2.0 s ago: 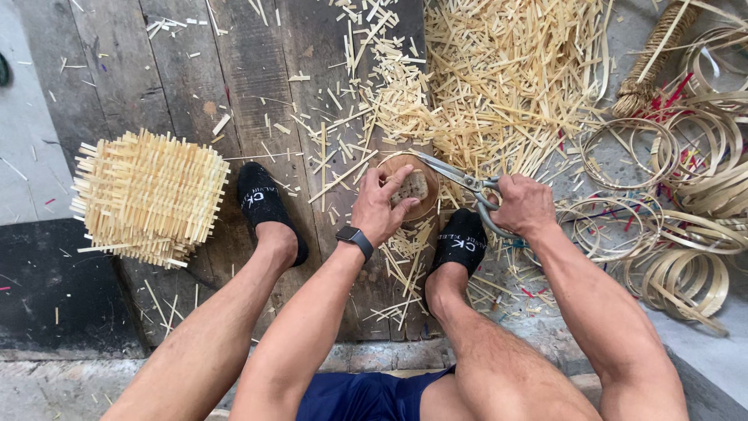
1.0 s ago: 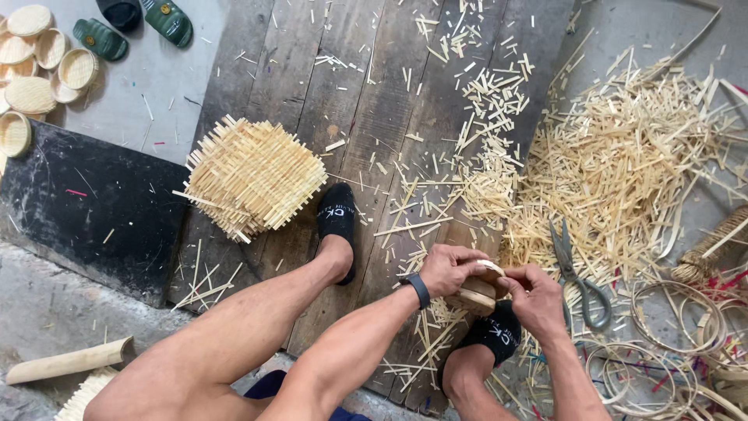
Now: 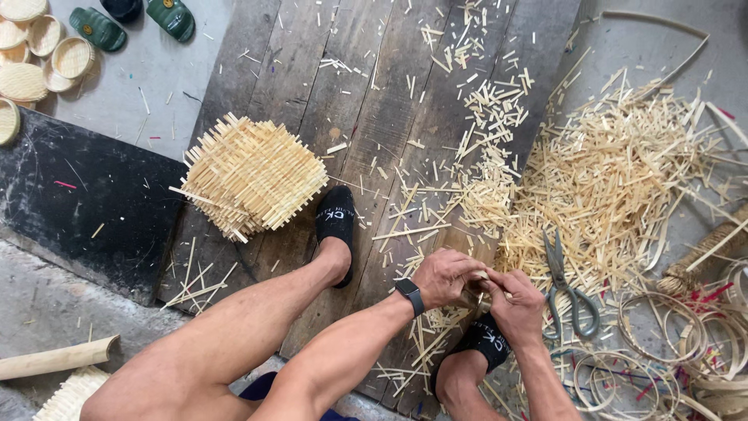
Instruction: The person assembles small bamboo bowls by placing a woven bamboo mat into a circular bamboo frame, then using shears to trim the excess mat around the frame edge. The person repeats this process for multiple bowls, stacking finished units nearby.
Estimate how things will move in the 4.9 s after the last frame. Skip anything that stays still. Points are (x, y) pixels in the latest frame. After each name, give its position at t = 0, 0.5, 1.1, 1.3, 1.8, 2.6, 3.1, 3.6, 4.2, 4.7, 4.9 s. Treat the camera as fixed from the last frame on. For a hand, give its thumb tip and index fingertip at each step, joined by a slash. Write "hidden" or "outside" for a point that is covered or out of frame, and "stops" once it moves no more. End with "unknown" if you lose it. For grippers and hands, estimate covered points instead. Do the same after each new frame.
round wooden mold with handle: (473, 290) (478, 294) (472, 292) (473, 293) (472, 289) (469, 288) (474, 279) (476, 274) (465, 272) (476, 292) (473, 300)
small woven bamboo bowl: (480, 278) (484, 285) (477, 280) (479, 282) (473, 278) (466, 281) (476, 271) (467, 260) (468, 254) (421, 243) (418, 236)
left hand: (473, 274)/(480, 265) (479, 282)/(489, 272) (472, 282)/(479, 264) (477, 279)/(487, 270) (471, 278)/(476, 264) (469, 280)/(474, 265) (473, 268)/(480, 260) (477, 258)/(471, 247) (472, 241)/(471, 238) (406, 207)/(405, 219) (390, 205)/(398, 216)
right hand: (489, 282)/(490, 269) (489, 288)/(493, 276) (497, 288)/(499, 273) (490, 288)/(491, 275) (497, 284)/(498, 272) (487, 281)/(488, 271) (492, 272)/(495, 266) (465, 276)/(479, 268) (443, 277)/(467, 269) (484, 312)/(470, 290) (482, 320)/(469, 295)

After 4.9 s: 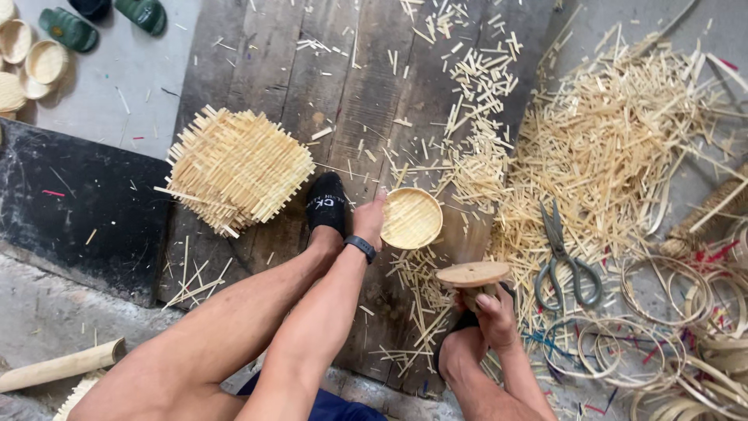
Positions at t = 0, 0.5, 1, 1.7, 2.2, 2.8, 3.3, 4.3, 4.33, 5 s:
round wooden mold with handle: (473, 278) (473, 274) (467, 271) (440, 248) (443, 244) (437, 245) hidden hidden hidden hidden
small woven bamboo bowl: (411, 219) (405, 262) outside stops
woven bamboo mat: (245, 165) (245, 165) (245, 165) (247, 164) (246, 165) (382, 146) (440, 246) (433, 245) (433, 244) (423, 238)
left hand: (384, 189)/(393, 200) (403, 221)/(399, 220) (445, 246)/(441, 261) (326, 189)/(303, 156) (285, 190)/(280, 178) (364, 192)/(377, 178) (411, 258)/(398, 229) (416, 277)/(444, 249) (415, 276)/(443, 249) (406, 273)/(428, 247)
right hand: (483, 297)/(470, 274) (480, 292)/(471, 271) (472, 292)/(467, 268) (464, 270)/(462, 272) (470, 265)/(466, 264) (487, 259)/(470, 258) (461, 258)/(468, 257) (455, 258)/(467, 255) (455, 258)/(466, 255) (542, 256)/(547, 257)

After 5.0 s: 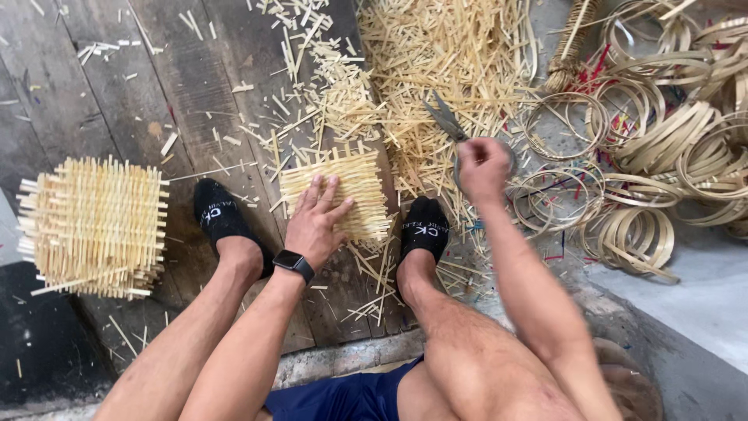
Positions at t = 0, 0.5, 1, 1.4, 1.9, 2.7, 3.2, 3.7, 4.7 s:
bamboo ring frame: (566, 125) (547, 133) (544, 143) (541, 168) (538, 151) (446, 179) (383, 223) (345, 252) (318, 251)
left hand: (347, 235)/(353, 200) (338, 232)/(350, 197) (343, 230)/(352, 193) (345, 229)/(352, 192) (344, 229)/(354, 189) (442, 188)/(443, 165) (406, 162)/(422, 156) (348, 137)/(376, 216) (302, 152)/(301, 181)
right hand: (461, 151)/(467, 149) (534, 166)/(533, 159) (531, 161)/(540, 156) (517, 161)/(515, 164) (498, 183)/(516, 159) (472, 197)/(475, 182) (428, 184)/(427, 160) (403, 194)/(393, 191) (392, 128)/(395, 169)

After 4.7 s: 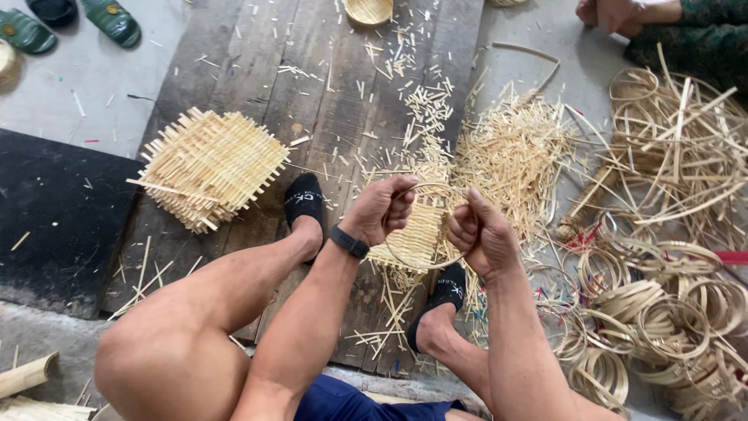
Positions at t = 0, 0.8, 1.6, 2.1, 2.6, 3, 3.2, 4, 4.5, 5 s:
bamboo ring frame: (425, 226) (417, 210) (397, 241) (401, 240) (405, 239) (409, 239) (409, 239) (409, 244) (408, 249) (408, 251)
left hand: (413, 178)/(402, 195) (385, 170)/(374, 188) (372, 229)/(370, 226) (379, 227)/(375, 224) (381, 228)/(376, 223) (384, 230)/(380, 222) (383, 230)/(381, 222) (412, 217)/(414, 209) (411, 220)/(411, 213) (411, 218)/(411, 217)
right hand: (478, 190)/(467, 217) (472, 204)/(449, 221) (424, 244)/(429, 241) (429, 243)/(433, 241) (430, 241)/(434, 239) (434, 241)/(440, 238) (434, 242)/(440, 239) (391, 264)/(384, 279) (390, 273)/(382, 287) (390, 277)/(385, 283)

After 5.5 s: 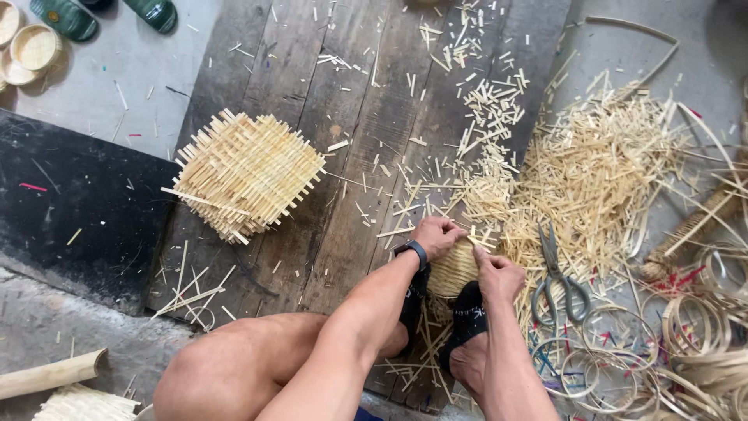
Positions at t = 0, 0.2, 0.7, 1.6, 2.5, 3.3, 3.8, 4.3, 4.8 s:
metal shears: (555, 277) (555, 277) (555, 277) (555, 277) (543, 290) (505, 299) (510, 283) (515, 277) (514, 273)
round wooden mold with handle: hidden hidden hidden (472, 225) (453, 245) (456, 248) (464, 256) (457, 259) (455, 252)
woven bamboo mat: (455, 264) (454, 265) (444, 266) (467, 248) (477, 241) (476, 242) (485, 248) (480, 251) (482, 245)
bamboo ring frame: (455, 267) (454, 269) (444, 265) (465, 235) (451, 244) (453, 246) (461, 253) (454, 255) (453, 248)
left hand: (467, 231)/(462, 231) (470, 232)/(462, 233) (432, 226)/(423, 231) (467, 249)/(476, 237) (455, 267)/(474, 227) (448, 271)/(465, 236) (445, 274)/(476, 246) (436, 275)/(472, 254) (447, 281)/(461, 239)
right hand: (476, 250)/(483, 258) (475, 248)/(480, 262) (439, 225)/(449, 232) (683, 294)/(692, 296) (520, 313)/(532, 306) (475, 306)/(478, 325) (508, 304)/(527, 304) (521, 294)/(531, 293) (519, 286)/(531, 286)

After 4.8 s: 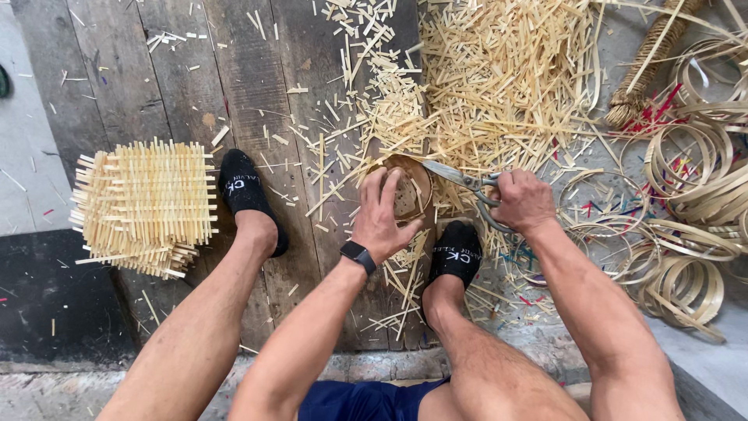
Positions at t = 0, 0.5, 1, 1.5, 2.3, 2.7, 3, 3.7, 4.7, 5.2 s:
metal shears: (473, 185) (470, 183) (466, 185) (465, 186) (463, 184) (463, 182) (457, 188) (511, 159) stops
round wooden mold with handle: (402, 191) (398, 188) (399, 191) (395, 189) (397, 193) (399, 195) (401, 201) (403, 218) (403, 214) (402, 205)
woven bamboo mat: (400, 187) (398, 187) (397, 191) (395, 189) (397, 192) (398, 192) (400, 199) (403, 208) stops
bamboo ring frame: (400, 187) (398, 187) (397, 191) (395, 189) (397, 191) (398, 190) (400, 198) (403, 205) stops
left hand: (408, 221)/(402, 175) (411, 217)/(410, 180) (396, 213)/(402, 172) (415, 214)/(416, 181) (413, 221)/(403, 174) (398, 226)/(419, 188) (394, 228)/(424, 197) (397, 188)/(393, 176) (374, 199)/(365, 191) (375, 206)/(374, 200)
right hand: (493, 190)/(504, 185) (489, 191)/(504, 183) (482, 197)/(502, 188) (481, 199)/(499, 187) (485, 192)/(496, 186) (487, 190)/(500, 191) (475, 203)/(493, 187) (460, 206)/(464, 181) (431, 205)/(434, 204) (434, 197)/(432, 197)

